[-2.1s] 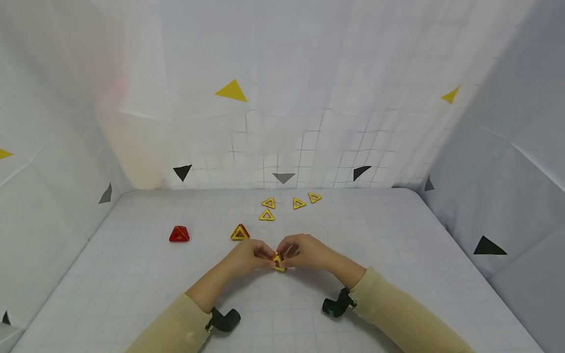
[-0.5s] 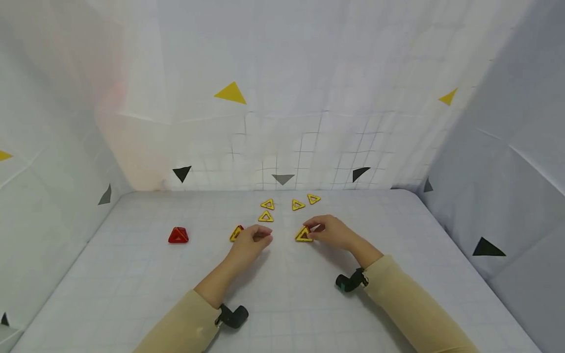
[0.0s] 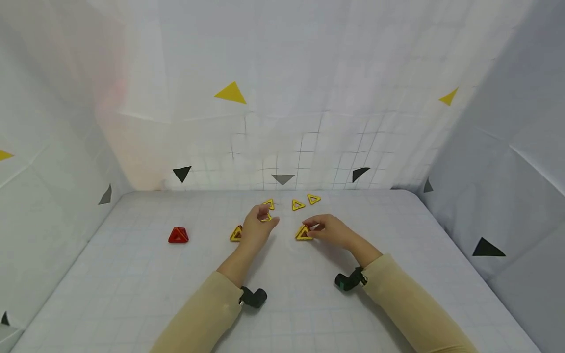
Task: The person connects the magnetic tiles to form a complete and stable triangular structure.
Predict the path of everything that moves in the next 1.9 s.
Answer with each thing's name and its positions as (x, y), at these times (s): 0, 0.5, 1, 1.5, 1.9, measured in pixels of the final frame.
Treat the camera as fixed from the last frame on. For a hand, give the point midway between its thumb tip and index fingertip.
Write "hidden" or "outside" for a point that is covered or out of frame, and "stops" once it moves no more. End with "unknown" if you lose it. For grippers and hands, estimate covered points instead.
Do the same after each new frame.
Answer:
right hand: (311, 230) (311, 230) (313, 221) (321, 206) unknown

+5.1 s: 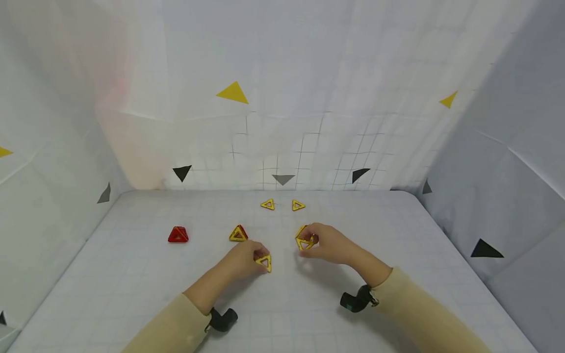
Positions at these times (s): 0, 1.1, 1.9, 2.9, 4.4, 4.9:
yellow and red triangular magnetic tile: (265, 263) (272, 266) (275, 267) (275, 267) (277, 268) (280, 269)
yellow and red triangular magnetic tile: (304, 244) (288, 261) (286, 266) (286, 266) (291, 267) (293, 267)
left hand: (274, 265) (278, 268) (281, 269) (281, 270) (282, 234) (282, 207)
right hand: (306, 248) (288, 266) (289, 268) (290, 268) (293, 269) (297, 269)

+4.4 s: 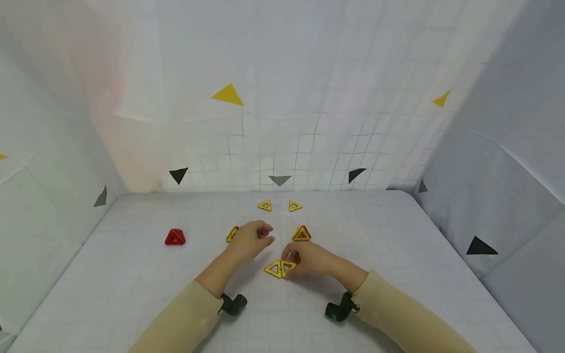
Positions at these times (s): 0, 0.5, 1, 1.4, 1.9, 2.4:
yellow and red triangular magnetic tile: (275, 269) (277, 269) (284, 268) (289, 268) stops
yellow and red triangular magnetic tile: (288, 268) (291, 267) (297, 266) (302, 267) stops
left hand: (279, 235) (278, 208) (273, 205) (272, 206) (274, 208) (276, 213)
right hand: (291, 269) (294, 269) (300, 269) (305, 269) stops

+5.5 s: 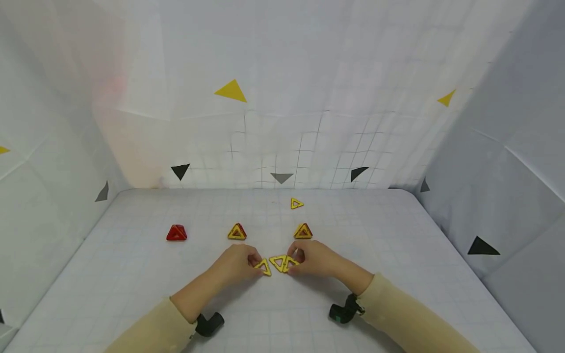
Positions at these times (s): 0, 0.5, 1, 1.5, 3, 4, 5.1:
yellow and red triangular magnetic tile: (290, 264) (286, 264) (285, 263) (286, 262) (282, 260) (280, 260) (277, 263)
yellow and red triangular magnetic tile: (264, 267) (265, 266) (266, 264) (267, 263) (273, 261) (274, 260) (270, 259)
left hand: (268, 271) (269, 270) (270, 268) (271, 266) (277, 258) stops
right hand: (295, 265) (292, 266) (291, 266) (292, 265) (287, 260) (286, 261) (298, 242)

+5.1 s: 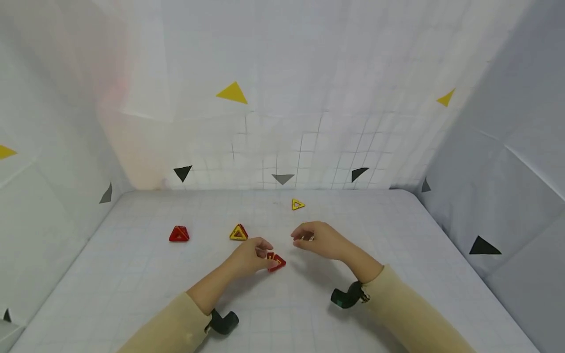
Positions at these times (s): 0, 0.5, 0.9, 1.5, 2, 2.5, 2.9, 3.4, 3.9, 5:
yellow and red triangular magnetic tile: (298, 204) (298, 204) (297, 205) (297, 204) (296, 203) (301, 206) (307, 205) (308, 213) (300, 229) (287, 259)
right hand: (299, 242) (309, 211) (306, 206) (301, 204) (301, 206) (306, 209) (311, 207) (310, 215) (302, 233) (289, 264)

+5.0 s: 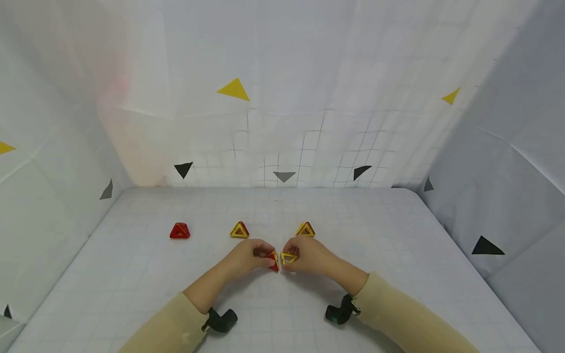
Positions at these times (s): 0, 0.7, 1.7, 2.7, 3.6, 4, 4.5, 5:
yellow and red triangular magnetic tile: (288, 258) (284, 260) (282, 259) (276, 260) (276, 262) (275, 262) (275, 262) (280, 264)
left hand: (280, 258) (281, 257) (279, 258) (278, 258) (278, 259) (276, 258) (274, 258) (264, 251)
right hand: (290, 263) (286, 264) (289, 261) (283, 262) stops

